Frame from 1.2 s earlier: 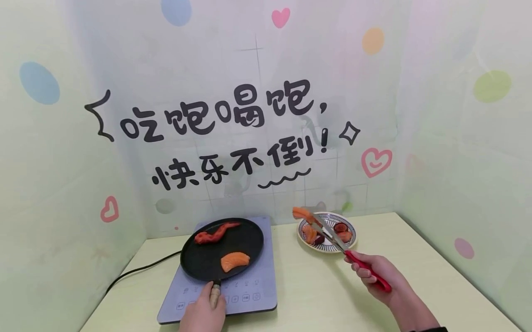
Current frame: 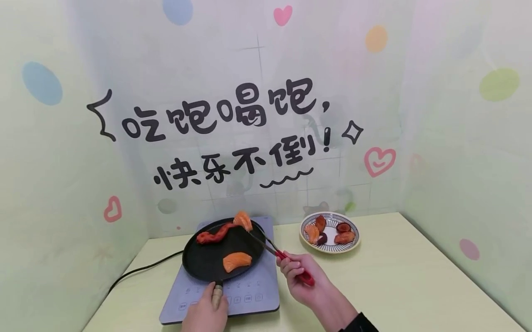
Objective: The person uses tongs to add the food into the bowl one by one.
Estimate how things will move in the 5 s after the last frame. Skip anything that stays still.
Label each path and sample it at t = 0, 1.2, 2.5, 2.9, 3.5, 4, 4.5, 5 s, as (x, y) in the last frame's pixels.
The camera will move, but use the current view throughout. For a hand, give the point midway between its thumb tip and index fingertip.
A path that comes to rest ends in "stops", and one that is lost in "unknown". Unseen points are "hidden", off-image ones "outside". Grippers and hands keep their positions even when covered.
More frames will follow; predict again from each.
metal tongs with red handles: (278, 254) (287, 247) (352, 229) (337, 242) (334, 243) (333, 242) (339, 241) (339, 243)
short striped salmon piece: (243, 220) (250, 230) stops
right hand: (275, 255) (275, 244) (346, 242) (336, 252) (328, 256) (328, 257) (337, 254) (337, 254)

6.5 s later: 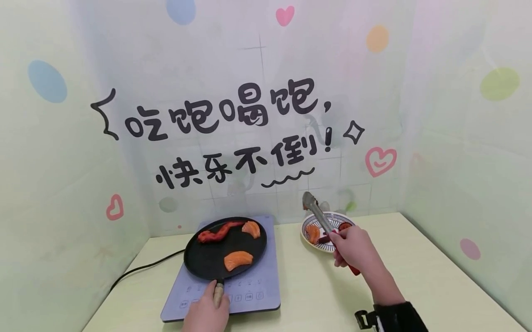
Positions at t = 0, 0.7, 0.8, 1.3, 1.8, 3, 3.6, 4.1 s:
metal tongs with red handles: (328, 229) (276, 246) (269, 251) (269, 259) (277, 253) (275, 259) (267, 260) (280, 241)
brown chicken wing: (309, 203) (244, 215) (236, 223) (239, 236) stops
right hand: (322, 243) (277, 264) (274, 267) (275, 274) (281, 269) (280, 276) (271, 280) (280, 262)

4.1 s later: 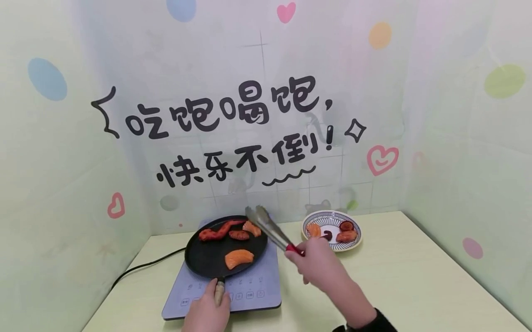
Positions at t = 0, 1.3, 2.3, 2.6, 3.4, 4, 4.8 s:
metal tongs with red handles: (281, 240) (335, 242) (338, 246) (334, 245) (331, 249) (337, 245) (333, 231)
short striped salmon piece: (314, 231) (314, 231) (314, 231) (314, 231) (319, 232) (321, 229) (312, 210)
right hand: (280, 261) (336, 255) (335, 251) (335, 260) (329, 264) (337, 258) (328, 248)

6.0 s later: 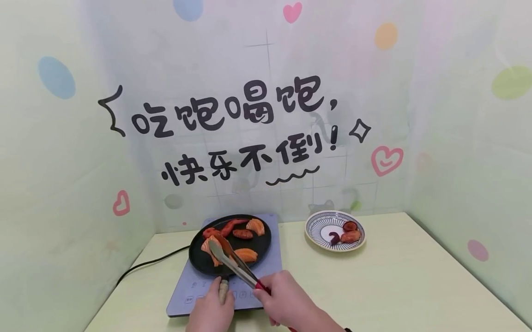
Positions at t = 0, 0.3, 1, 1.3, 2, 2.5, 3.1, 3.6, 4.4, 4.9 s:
metal tongs with red handles: (245, 274) (243, 279) (250, 276) (254, 273) (257, 272) (279, 251) (343, 241) (349, 247) (349, 248) (339, 231)
short striped salmon piece: (212, 248) (210, 257) (219, 254) (225, 252) (228, 251) stops
dark purple octopus tentacle: (334, 238) (334, 238) (334, 238) (334, 238) (334, 238) (334, 238) (334, 238) (334, 238) (332, 235) (321, 205)
long orange salmon slice: (246, 255) (246, 255) (248, 252) (252, 248) stops
right hand: (247, 299) (245, 304) (251, 301) (255, 298) (258, 295) (275, 272) (342, 255) (349, 257) (351, 256) (338, 247)

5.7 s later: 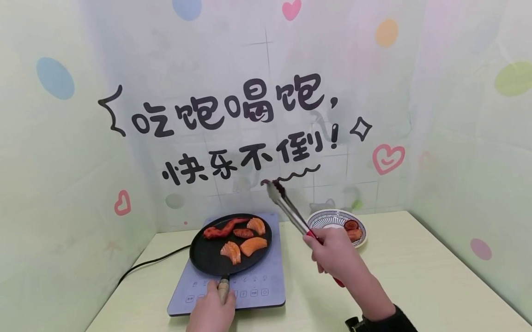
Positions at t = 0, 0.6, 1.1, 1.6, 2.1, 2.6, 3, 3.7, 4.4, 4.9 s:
metal tongs with red handles: (301, 226) (276, 244) (265, 263) (270, 261) (264, 263) (281, 241) (321, 219) (368, 238) (371, 245) (364, 250)
dark purple octopus tentacle: (274, 186) (246, 211) (234, 236) stops
right hand: (296, 244) (274, 264) (266, 280) (271, 282) (267, 283) (281, 262) (316, 240) (367, 254) (369, 261) (362, 265)

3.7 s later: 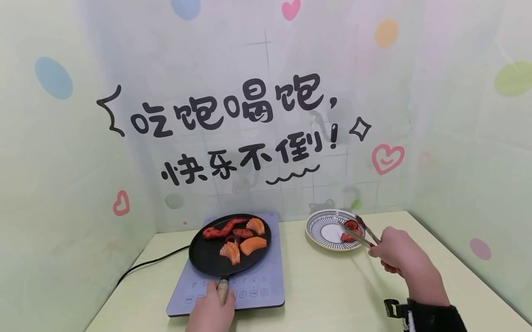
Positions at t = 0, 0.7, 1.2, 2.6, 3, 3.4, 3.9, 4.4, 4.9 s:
metal tongs with red handles: (367, 238) (371, 245) (364, 250) (361, 251) (359, 249) (362, 248) (363, 248) (362, 243) (341, 234)
brown chicken wing: (349, 237) (349, 237) (344, 236) (330, 240) (336, 234) (338, 233) (339, 233) (336, 227) (318, 211)
right hand: (367, 254) (369, 261) (361, 265) (353, 261) (352, 260) (354, 259) (357, 258) (355, 254) (338, 247)

